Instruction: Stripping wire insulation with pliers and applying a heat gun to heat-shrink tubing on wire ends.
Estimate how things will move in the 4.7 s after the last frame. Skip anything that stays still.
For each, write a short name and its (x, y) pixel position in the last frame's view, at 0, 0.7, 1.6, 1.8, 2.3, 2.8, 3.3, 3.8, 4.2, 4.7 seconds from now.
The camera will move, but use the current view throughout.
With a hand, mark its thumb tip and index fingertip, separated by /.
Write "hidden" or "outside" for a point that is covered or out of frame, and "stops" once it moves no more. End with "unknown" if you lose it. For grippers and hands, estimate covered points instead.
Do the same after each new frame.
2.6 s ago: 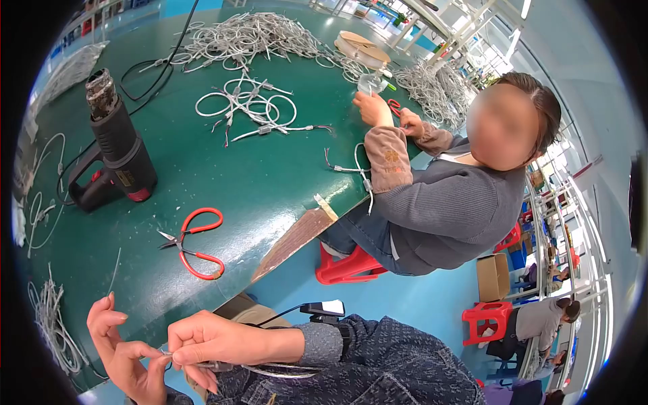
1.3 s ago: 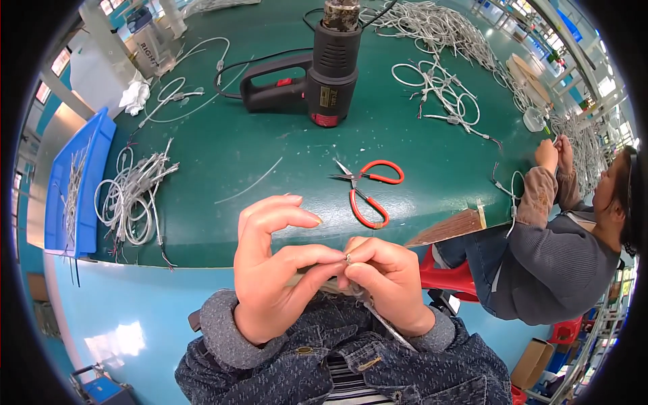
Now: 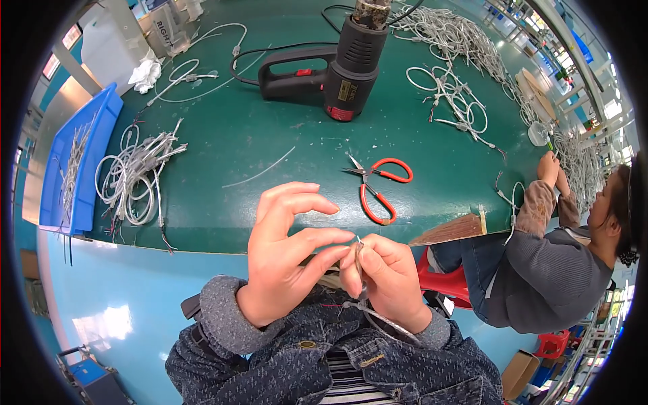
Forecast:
silver braided cable: (367, 308) (371, 309) (374, 308) (375, 307) (374, 302) (384, 305) (382, 303) (391, 323) (384, 298) (338, 303)
left hand: (339, 253)/(341, 237) (333, 249)/(338, 234) (319, 224)/(319, 217) (328, 233)/(329, 219) (339, 248)/(333, 231) (339, 254)/(327, 238) (345, 255)/(338, 239) (332, 253)/(333, 245) (321, 228)/(322, 224) (293, 241)/(296, 238)
right hand: (362, 247)/(345, 267) (357, 244)/(337, 263) (354, 244)/(340, 266) (355, 240)/(341, 262) (354, 240)/(337, 259) (351, 246)/(337, 254) (365, 246)/(353, 248) (347, 252)/(341, 246) (353, 242)/(341, 246) (314, 226)/(301, 244)

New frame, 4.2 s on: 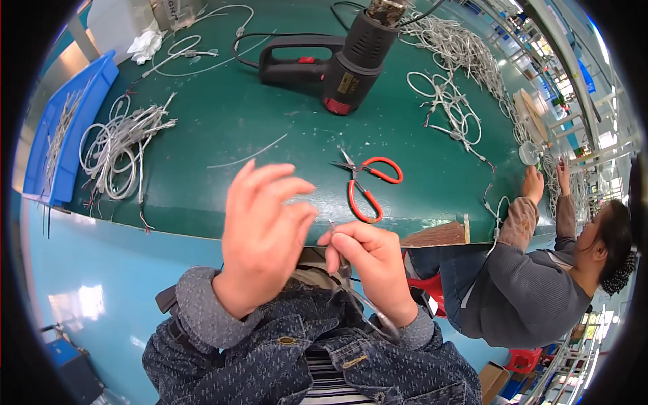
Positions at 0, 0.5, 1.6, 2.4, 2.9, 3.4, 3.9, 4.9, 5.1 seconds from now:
red-handled scissors: (361, 178) (361, 178) (361, 178) (350, 215) (341, 219) (341, 218) (339, 215) (328, 210) (323, 207)
silver braided cable: (362, 300) (314, 300) (298, 236) (294, 227) (298, 226) (297, 227) (296, 222) (290, 220) (289, 220)
thin clear heat-shrink tube: (250, 156) (250, 156) (313, 188) (288, 214) (293, 216) (292, 218) (291, 216) (289, 211) (288, 211)
left hand: (303, 221)/(305, 217) (273, 231)/(276, 228) (313, 182)/(314, 180) (305, 172)/(311, 177) (309, 172)/(315, 177) (309, 173)/(315, 177) (312, 179)/(313, 183) (300, 175)/(305, 176) (300, 176)/(306, 178)
right hand: (335, 238)/(322, 242) (297, 217)/(281, 236) (323, 193)/(323, 181) (334, 227)/(340, 197) (324, 232)/(328, 201) (325, 232)/(327, 202) (322, 225)/(326, 199) (316, 223)/(328, 194) (308, 217)/(324, 193)

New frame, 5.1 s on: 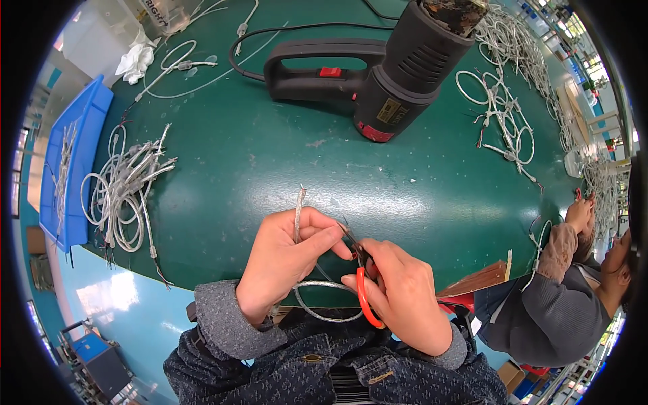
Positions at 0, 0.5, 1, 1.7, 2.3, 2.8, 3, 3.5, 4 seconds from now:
red-handled scissors: (361, 272) (358, 271) (361, 269) (362, 266) (357, 266) (371, 257) (374, 254) (435, 210) (452, 203)
silver braided cable: (322, 283) (323, 283) (328, 284) (327, 283) (325, 283) (307, 289) (284, 302) (312, 331) (322, 328)
thin clear heat-shrink tube: (321, 269) (321, 268) (327, 269) (325, 284) hidden hidden hidden hidden hidden
left hand: (334, 229)/(341, 230) (334, 229)/(339, 228) (339, 227)/(343, 228) (335, 227)/(341, 227) (335, 229)/(339, 232) (296, 228)/(306, 226) (255, 241)/(267, 243) (298, 256)/(297, 267) (322, 283)/(324, 288)
right hand: (344, 279)/(363, 248) (343, 275)/(362, 245) (353, 271)/(368, 243) (353, 271)/(370, 243) (351, 270)/(365, 243) (377, 260)/(388, 235) (385, 257)/(393, 230) (437, 223)/(444, 199) (337, 294)/(337, 284)

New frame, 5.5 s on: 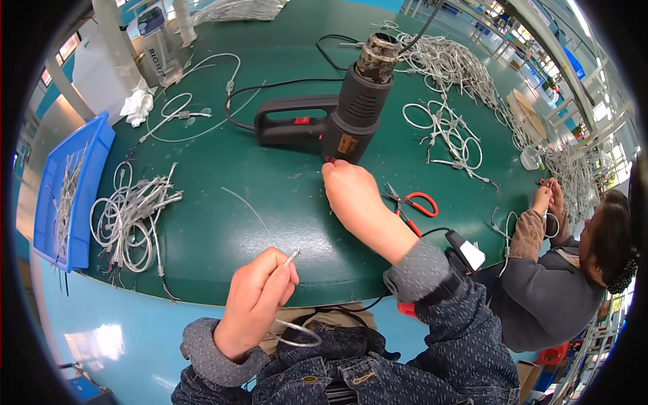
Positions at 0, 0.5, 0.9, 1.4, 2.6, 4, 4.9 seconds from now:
silver braided cable: (295, 327) (318, 302) (330, 283) (321, 343) (320, 341) (334, 292) (320, 329)
left hand: (286, 265)/(293, 281) (322, 270)/(323, 269) (333, 282)/(333, 280) (323, 288)/(335, 299) (320, 284)/(335, 302) (324, 298)/(328, 296) (323, 286)/(323, 277)
right hand: (335, 185)/(334, 179) (366, 259)/(362, 252) (366, 263)/(363, 257) (357, 277)/(357, 269) (365, 269)/(365, 267) (354, 292)/(351, 289) (344, 280)/(338, 278)

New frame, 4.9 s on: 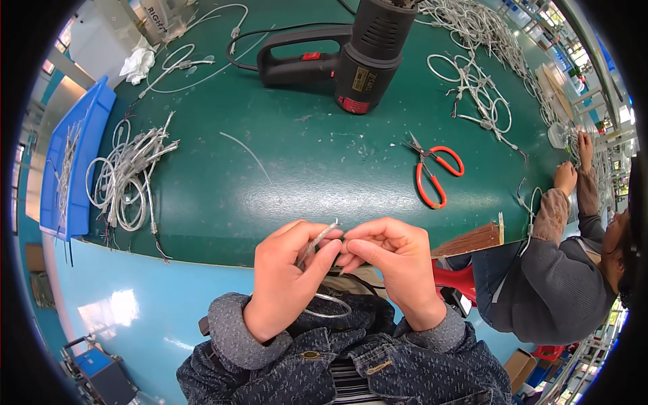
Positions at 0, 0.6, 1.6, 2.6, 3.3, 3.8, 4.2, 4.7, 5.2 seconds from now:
red-handled scissors: (430, 165) (430, 165) (401, 242) (354, 270) (422, 193) (433, 184) stops
silver braided cable: (322, 297) (327, 250) (316, 300) (320, 297) (324, 298) (325, 303) (326, 303) (348, 247) (349, 248)
left hand: (330, 246)/(331, 236) (337, 247)/(340, 236) (327, 235)/(325, 239) (328, 238)/(325, 241) (337, 233)/(337, 236) (345, 243)/(346, 244) (343, 243)/(347, 236) (337, 256)/(336, 248) (335, 259)/(336, 251)
right hand: (354, 241)/(347, 238) (351, 236)/(345, 240) (402, 229)/(390, 195) (356, 263)/(349, 229) (424, 203)/(429, 175) (356, 248)/(355, 231) (380, 229)/(383, 223) (372, 245)/(371, 238) (370, 244)/(368, 236)

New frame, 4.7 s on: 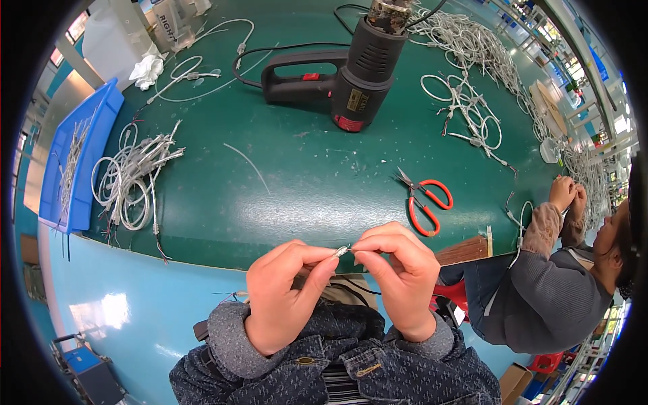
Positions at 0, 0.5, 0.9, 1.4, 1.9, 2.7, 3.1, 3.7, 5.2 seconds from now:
silver braided cable: (339, 252) (340, 253) (340, 253) (343, 256) (344, 256) (339, 251) (305, 318) (305, 318) (337, 257)
left hand: (329, 260)/(328, 253) (327, 263)/(328, 256) (335, 264)/(329, 255) (337, 267)/(331, 257) (331, 266)/(331, 258) (328, 259)/(328, 255) (321, 248)/(332, 260) (319, 248)/(333, 261) (330, 266)/(327, 255)
right hand: (361, 251)/(360, 244) (360, 250)/(358, 242) (359, 250)/(361, 244) (359, 250)/(360, 245) (359, 248)/(356, 246) (350, 251)/(357, 242) (359, 247)/(358, 234) (354, 246)/(346, 232) (349, 254)/(348, 248)

